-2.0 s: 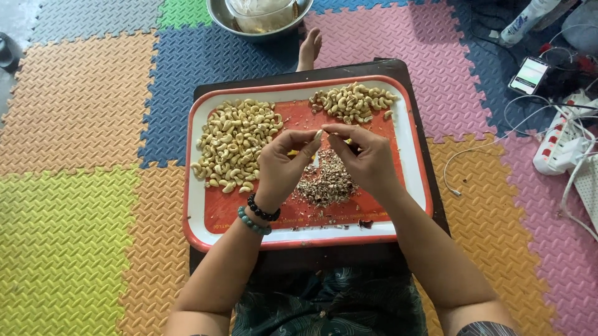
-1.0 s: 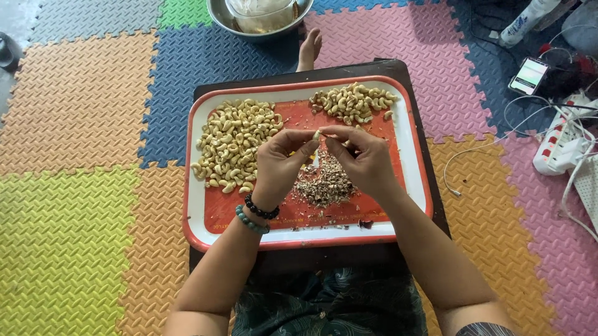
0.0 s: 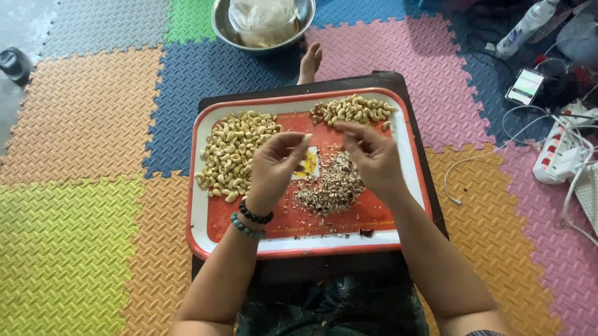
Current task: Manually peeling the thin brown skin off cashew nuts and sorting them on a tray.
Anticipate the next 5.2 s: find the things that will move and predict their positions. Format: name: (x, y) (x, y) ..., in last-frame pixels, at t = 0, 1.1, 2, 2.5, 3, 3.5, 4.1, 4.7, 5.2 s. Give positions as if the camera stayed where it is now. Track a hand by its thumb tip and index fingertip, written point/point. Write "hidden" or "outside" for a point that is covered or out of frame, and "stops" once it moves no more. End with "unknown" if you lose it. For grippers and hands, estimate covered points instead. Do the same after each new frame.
small black-handled peeling knife: (364, 147) (359, 144) (356, 152) (354, 157) (352, 159) (353, 155) (354, 159) (361, 162) (355, 159)
left hand: (307, 143)/(303, 139) (322, 157)/(322, 142) (309, 148)/(308, 137) (319, 153)/(316, 140) (314, 150)/(316, 144) (311, 147)/(315, 144) (318, 151)/(316, 140) stops
right hand: (344, 136)/(336, 124) (337, 149)/(342, 110) (339, 144)/(331, 122) (331, 151)/(325, 136) (330, 154)/(325, 140) (332, 143)/(326, 135) (328, 153)/(325, 136) (333, 150)/(328, 143) (330, 150)/(326, 136)

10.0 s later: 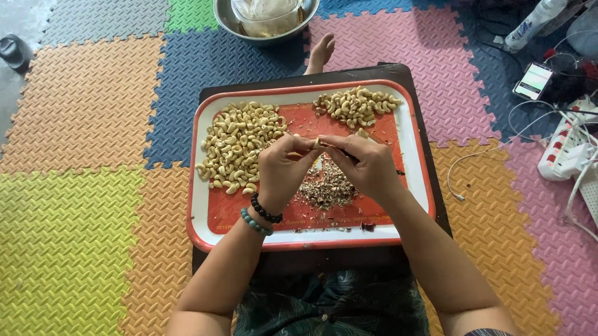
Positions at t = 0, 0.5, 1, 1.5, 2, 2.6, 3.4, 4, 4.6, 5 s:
small black-handled peeling knife: (353, 156) (353, 155) (353, 155) (352, 154) (360, 153) (387, 133) (354, 151) stops
left hand: (321, 147)/(312, 147) (322, 145)/(315, 145) (320, 145)/(314, 146) (319, 146)/(313, 146) (323, 148)/(314, 146) (339, 173)/(352, 157) (312, 139)/(313, 131) (318, 142)/(316, 132) (310, 139)/(313, 127) (316, 144)/(316, 126)
right hand: (327, 147)/(323, 136) (327, 145)/(322, 137) (328, 146)/(323, 137) (328, 144)/(322, 137) (333, 137)/(325, 133) (365, 137)/(360, 108) (331, 141)/(324, 124) (330, 141)/(322, 131) (329, 145)/(323, 138) (328, 148)/(325, 138)

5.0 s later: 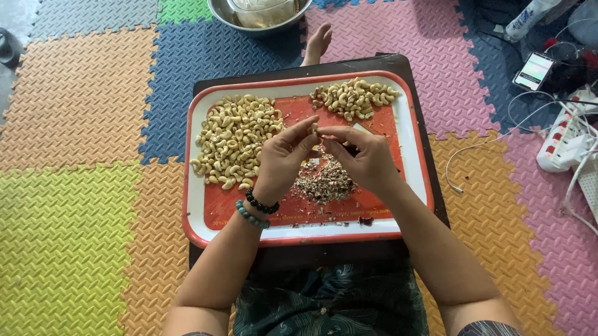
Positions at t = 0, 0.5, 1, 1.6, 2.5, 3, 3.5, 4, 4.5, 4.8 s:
small black-handled peeling knife: (351, 147) (352, 149) (358, 143) (391, 115) (387, 111) (355, 132) (352, 144) stops
cashew nut: hidden hidden hidden hidden (361, 113) (322, 137) (314, 129) (314, 126) (314, 132) (314, 133)
left hand: (314, 138)/(313, 118) (314, 139)/(315, 121) (319, 140)/(321, 126) (297, 125)/(307, 114) (326, 151)/(338, 130) (320, 139)/(322, 128) (313, 135)/(314, 119) (312, 135)/(314, 116) (311, 138)/(316, 123) (310, 137)/(315, 124)
right hand: (325, 141)/(322, 131) (325, 140)/(321, 129) (333, 132)/(325, 120) (369, 110)/(371, 88) (360, 114)/(373, 81) (334, 127)/(337, 98) (328, 136)/(321, 124) (328, 135)/(322, 118) (328, 138)/(319, 120) (325, 139)/(317, 120)

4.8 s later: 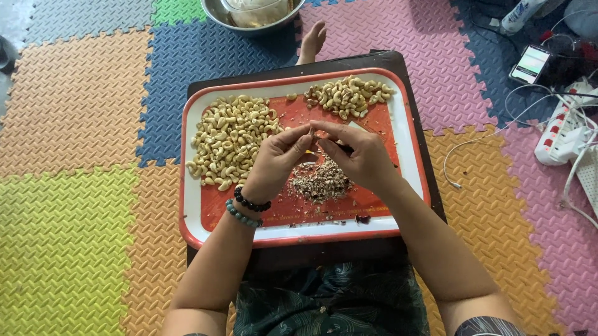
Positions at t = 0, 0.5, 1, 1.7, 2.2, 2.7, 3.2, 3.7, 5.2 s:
right hand: (322, 139)/(313, 120) (324, 138)/(316, 122) (321, 136)/(316, 124) (324, 136)/(317, 129) (321, 137)/(313, 125) (328, 136)/(321, 126) (325, 137)/(319, 124) (317, 144)/(312, 130) (322, 141)/(315, 136)

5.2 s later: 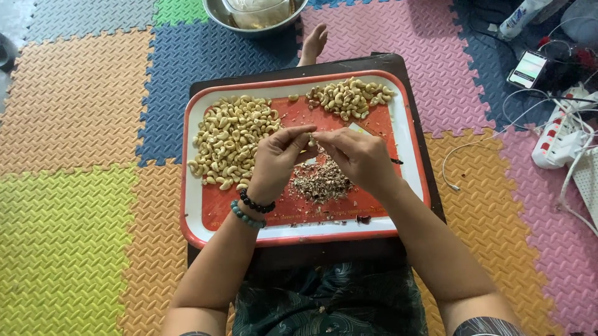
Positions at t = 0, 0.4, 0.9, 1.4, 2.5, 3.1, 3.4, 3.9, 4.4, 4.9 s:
small black-handled peeling knife: (351, 150) (349, 150) (349, 144) (350, 145) (400, 128) (409, 96) (378, 114) (346, 133) (346, 141) (345, 144)
cashew nut: hidden hidden hidden hidden hidden (387, 96) (350, 114) (320, 134) (309, 128) (313, 130)
left hand: (304, 134)/(310, 127) (304, 133)/(310, 125) (301, 129)/(306, 132) (312, 138)/(304, 133) (345, 161)/(339, 134) (315, 146)/(308, 118) (314, 136)/(315, 115) (316, 138)/(317, 131) (304, 130)/(307, 119) (313, 136)/(312, 122)
right hand: (322, 140)/(316, 136) (322, 139)/(314, 132) (324, 137)/(318, 127) (327, 139)/(320, 126) (371, 116)/(364, 88) (382, 93)/(392, 86) (345, 115)/(361, 78) (325, 137)/(330, 102) (325, 137)/(318, 120) (324, 137)/(317, 123)

